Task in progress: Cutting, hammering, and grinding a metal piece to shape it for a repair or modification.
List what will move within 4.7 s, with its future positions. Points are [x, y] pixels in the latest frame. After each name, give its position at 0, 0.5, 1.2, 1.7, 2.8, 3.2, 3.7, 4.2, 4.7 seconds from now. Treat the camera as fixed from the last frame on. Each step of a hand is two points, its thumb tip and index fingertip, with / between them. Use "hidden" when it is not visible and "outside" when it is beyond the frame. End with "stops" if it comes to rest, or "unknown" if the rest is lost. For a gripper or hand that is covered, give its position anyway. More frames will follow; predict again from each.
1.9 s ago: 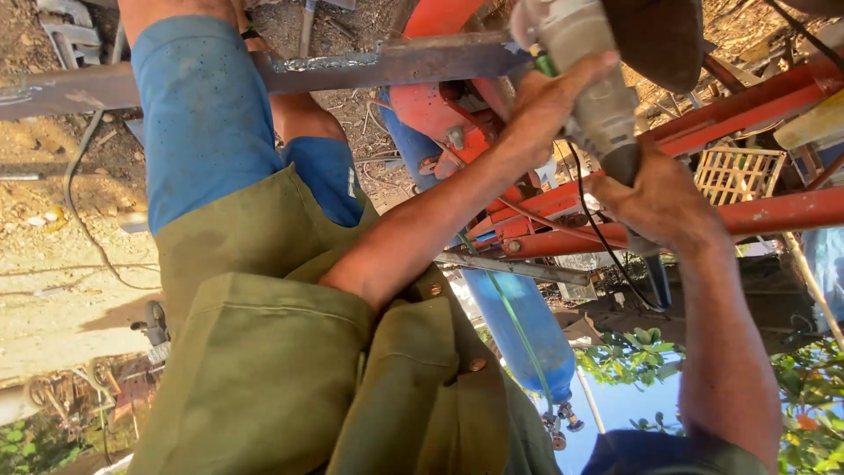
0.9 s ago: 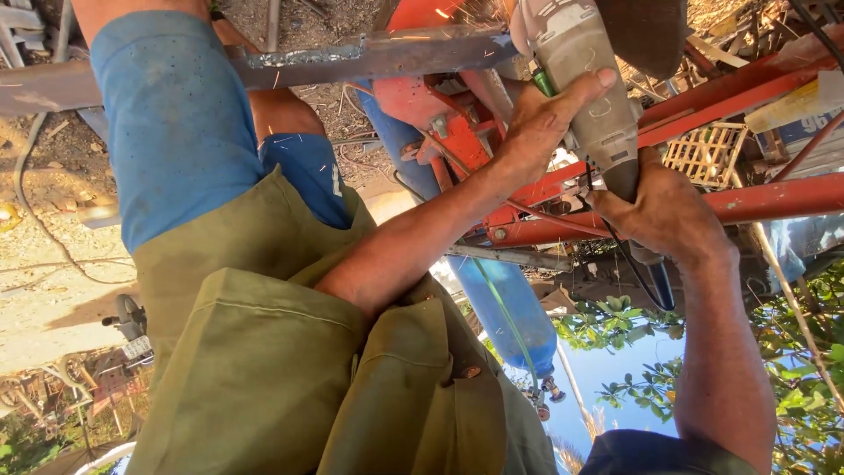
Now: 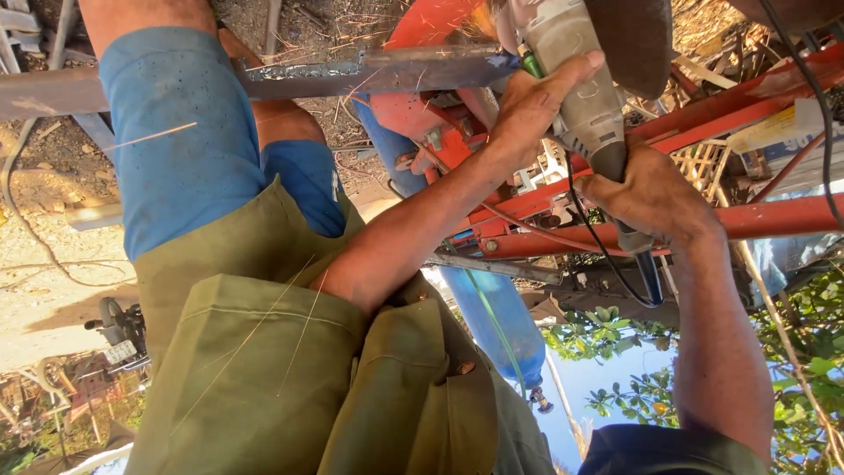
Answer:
grey angle grinder: [582, 86] [561, 102] [544, 123] [557, 143] [464, 299] [473, 218] [494, 198] [436, 159] [394, 118]
green lighter: [530, 63] [515, 90] [504, 117] [531, 145] [287, 267] [336, 276] [405, 270] [410, 244] [379, 251]
left hand: [593, 69]/[592, 87] [575, 86]/[560, 104] [577, 131]/[551, 111] [593, 179]/[566, 136] [298, 278]/[273, 256] [328, 287]/[356, 250] [393, 269]/[426, 251] [397, 259]/[426, 228] [372, 263]/[393, 227]
right hand: [579, 186]/[594, 175] [568, 198]/[589, 187] [537, 214]/[566, 197] [507, 219]/[535, 212] [427, 350]/[419, 340] [447, 254]/[427, 256] [462, 239]/[443, 242] [401, 218]/[388, 205] [351, 164]/[358, 158]

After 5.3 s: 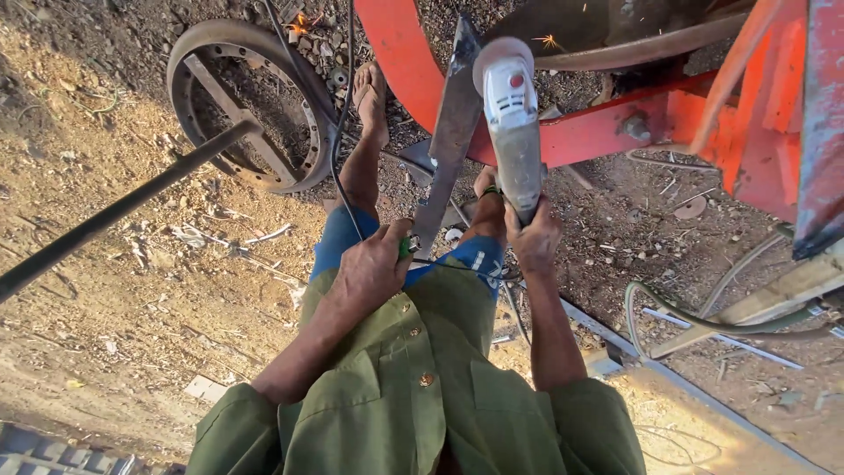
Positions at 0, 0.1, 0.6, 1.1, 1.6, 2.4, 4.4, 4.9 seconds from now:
grey angle grinder: [516, 140] [519, 139] [484, 121] [498, 150] [490, 129] [514, 189] hidden [675, 315]
green lighter: [406, 247] [417, 250] [422, 257] [412, 254] [402, 255] [396, 270] [421, 200] [414, 322]
left hand: [410, 260]/[410, 225] [418, 262]/[418, 229] [427, 269]/[423, 235] [417, 266]/[415, 235] [408, 267]/[405, 233] [401, 277]/[399, 249] [436, 199]/[436, 202] [438, 321]/[436, 318]
right hand: [503, 202]/[534, 193] [507, 201]/[536, 193] [509, 181]/[531, 172] [503, 209]/[525, 199] [492, 190]/[516, 184] [499, 248]/[520, 246] unknown

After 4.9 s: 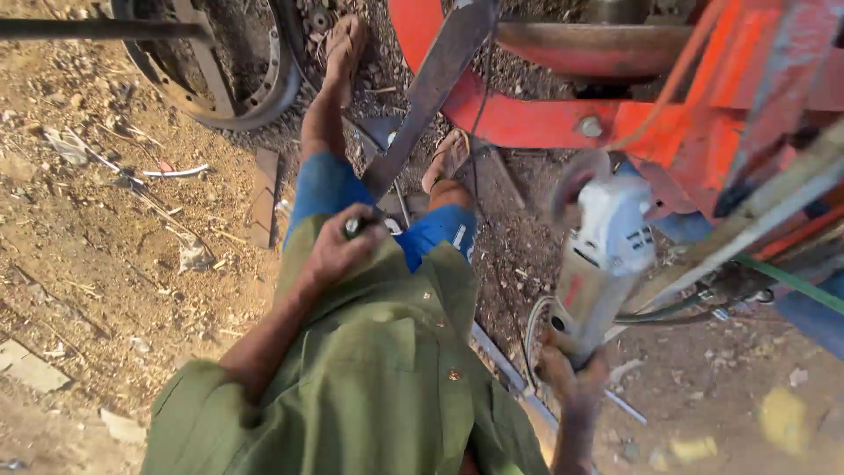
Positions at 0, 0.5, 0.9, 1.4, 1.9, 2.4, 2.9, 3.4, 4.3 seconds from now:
grey angle grinder: [593, 277] [461, 196] [450, 170] [453, 163] [450, 166] [442, 162] [446, 161] [439, 168] [475, 136]
green lighter: [353, 227] [436, 232] [425, 201] hidden hidden hidden hidden hidden hidden
left hand: [380, 231]/[379, 228] [489, 241]/[469, 206] [451, 203]/[446, 188] [454, 173]/[452, 163] [445, 177]/[449, 167] [433, 183]/[439, 167] [439, 182]/[443, 167] [435, 183]/[441, 170] [458, 164]/[464, 144]
right hand: [548, 350]/[568, 334] [481, 271]/[497, 257] [477, 232]/[491, 225] [500, 202]/[512, 190] [503, 208]/[514, 195] [486, 208]/[499, 193] [494, 206]/[507, 192] [491, 209]/[501, 195] [521, 191]/[530, 177]

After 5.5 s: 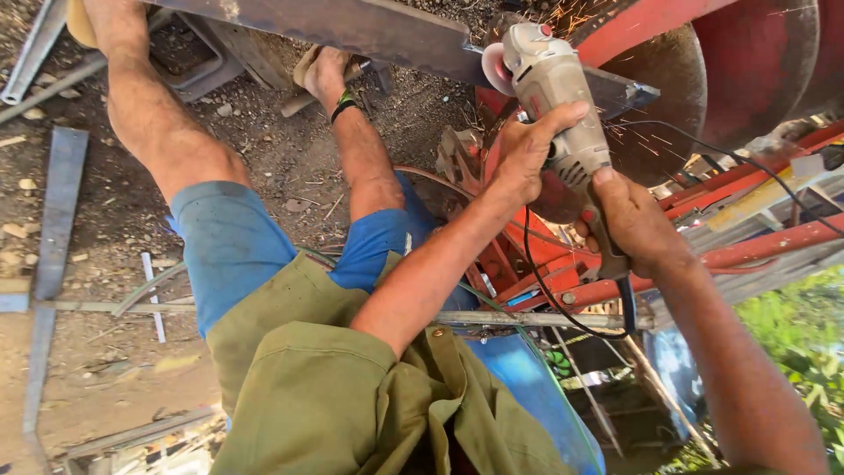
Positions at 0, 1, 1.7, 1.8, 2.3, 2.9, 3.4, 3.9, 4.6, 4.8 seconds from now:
grey angle grinder: [562, 119] [580, 112] [555, 141] [558, 205] [425, 228] [167, 179] [190, 137] [219, 78] [206, 69] [73, 25]
left hand: [591, 111]/[570, 118] [597, 95]/[584, 106] [582, 150]/[549, 146] [597, 220]/[567, 205] [454, 261]/[408, 206] [157, 207]/[207, 159] [147, 168]/[165, 113] [195, 109]/[182, 52] [154, 94]/[165, 48] outside/[43, 8]
right hand: [598, 164]/[583, 199] [616, 160]/[599, 198] [589, 219]/[577, 250] [562, 290]/[548, 309] [420, 337]/[401, 311] [328, 294]/[291, 271] [188, 247]/[217, 233] [221, 176]/[242, 169] [227, 184]/[247, 175] [142, 172]/[175, 163]

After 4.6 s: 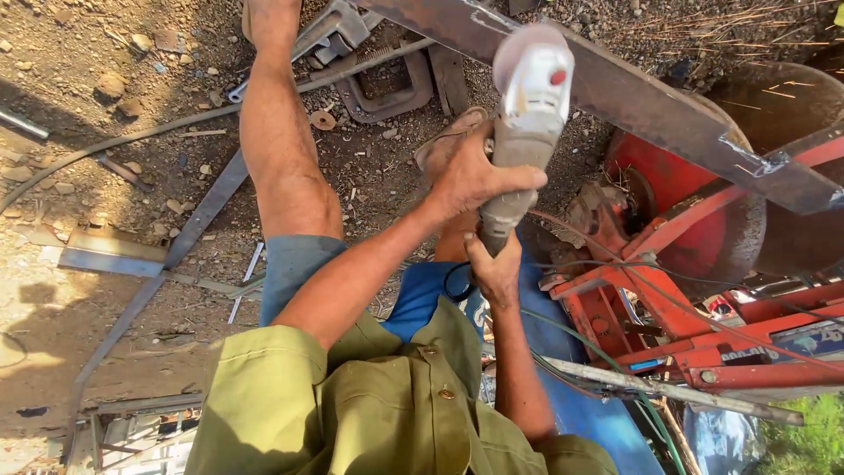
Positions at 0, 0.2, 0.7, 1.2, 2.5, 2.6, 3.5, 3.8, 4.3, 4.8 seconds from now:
grey angle grinder: [521, 148] [463, 109] [450, 102] [529, 84] [554, 16] [549, 2] [540, 21] [538, 28] [574, 103] [474, 228]
left hand: [549, 186]/[518, 134] [484, 132]/[476, 103] [472, 137]/[444, 92] [566, 50]/[542, 85] outside/[580, 2] outside outside/[559, 24] outside/[535, 8] [623, 43]/[563, 80] [499, 242]/[454, 197]
right hand: [470, 235]/[482, 227] [434, 221]/[448, 214] [431, 216]/[447, 207] [570, 178]/[513, 225] [631, 77]/[581, 185] [623, 64]/[577, 172] [596, 102]/[541, 203] [596, 109]/[542, 198] [613, 201]/[559, 275] [450, 343]/[453, 347]

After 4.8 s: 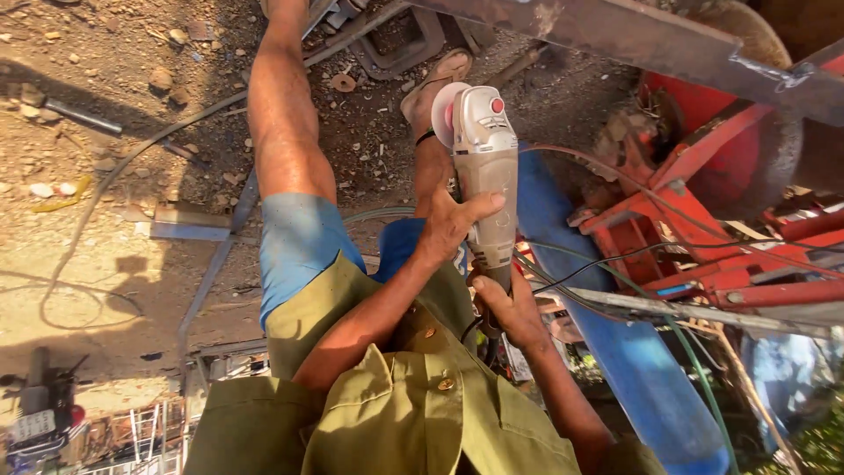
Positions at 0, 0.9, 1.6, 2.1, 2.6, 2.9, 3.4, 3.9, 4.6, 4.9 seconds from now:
grey angle grinder: [488, 185] [574, 143] [604, 7] outside outside outside outside outside outside outside
green lighter: hidden [530, 147] outside outside outside outside outside outside outside outside
left hand: [507, 196]/[471, 158] [584, 157]/[555, 111] outside outside outside outside outside outside outside outside
right hand: [473, 280]/[477, 283] [572, 234]/[582, 220] [617, 59]/[625, 66] [591, 62]/[614, 78] [589, 61]/[614, 78] [589, 62]/[608, 84] [571, 67]/[600, 75] [571, 63]/[601, 75] [563, 52]/[591, 65] [591, 42]/[618, 64]

